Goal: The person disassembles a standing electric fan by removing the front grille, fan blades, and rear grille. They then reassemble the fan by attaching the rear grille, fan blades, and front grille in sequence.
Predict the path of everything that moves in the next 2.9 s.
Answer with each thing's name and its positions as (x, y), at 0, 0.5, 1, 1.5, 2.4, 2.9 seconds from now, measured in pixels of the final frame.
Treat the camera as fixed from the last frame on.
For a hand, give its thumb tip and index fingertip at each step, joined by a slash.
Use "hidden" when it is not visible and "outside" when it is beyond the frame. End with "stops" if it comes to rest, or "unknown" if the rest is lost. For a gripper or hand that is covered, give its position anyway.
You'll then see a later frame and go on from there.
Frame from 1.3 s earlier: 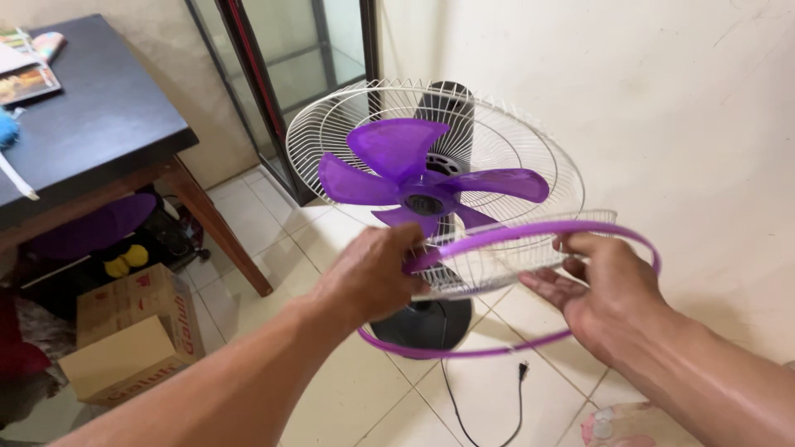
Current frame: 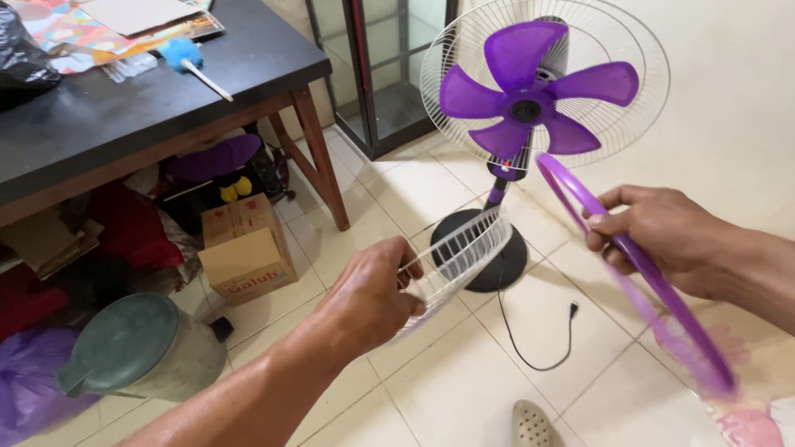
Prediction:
white wire front fan grille: (441, 273) (388, 303) (389, 312) (396, 316) (360, 366) (360, 366)
purple plastic grille ring: (636, 273) (494, 275) (426, 296) (419, 302) (405, 385) (405, 385)
left hand: (423, 301)/(410, 283) (375, 323)/(384, 322) (389, 334)/(396, 329) (401, 347)/(407, 343) (461, 290)/(480, 226) (540, 50)/outside
right hand: (595, 221)/(591, 226) (515, 298)/(514, 292) (453, 313)/(449, 313) (459, 339)/(451, 326) (592, 288)/(591, 202) (770, 168)/outside

